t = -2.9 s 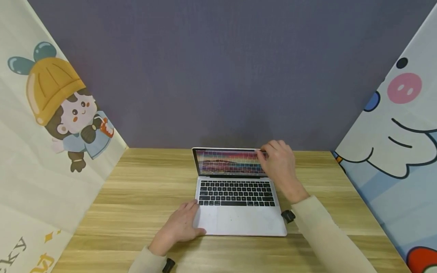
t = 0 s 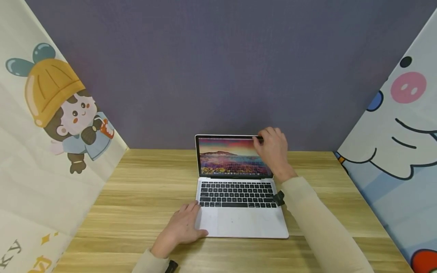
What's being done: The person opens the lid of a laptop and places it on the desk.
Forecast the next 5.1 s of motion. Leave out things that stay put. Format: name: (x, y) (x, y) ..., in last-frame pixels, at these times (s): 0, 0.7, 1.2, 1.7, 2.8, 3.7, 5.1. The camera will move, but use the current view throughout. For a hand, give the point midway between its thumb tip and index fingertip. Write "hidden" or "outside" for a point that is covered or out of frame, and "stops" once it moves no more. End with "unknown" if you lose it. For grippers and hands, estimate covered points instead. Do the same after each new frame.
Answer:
right hand: (258, 136) (258, 134) (257, 133) (257, 133) (256, 133) (259, 133) (266, 154)

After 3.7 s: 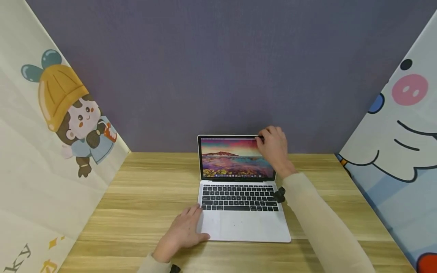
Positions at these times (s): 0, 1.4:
right hand: (260, 136) (267, 158)

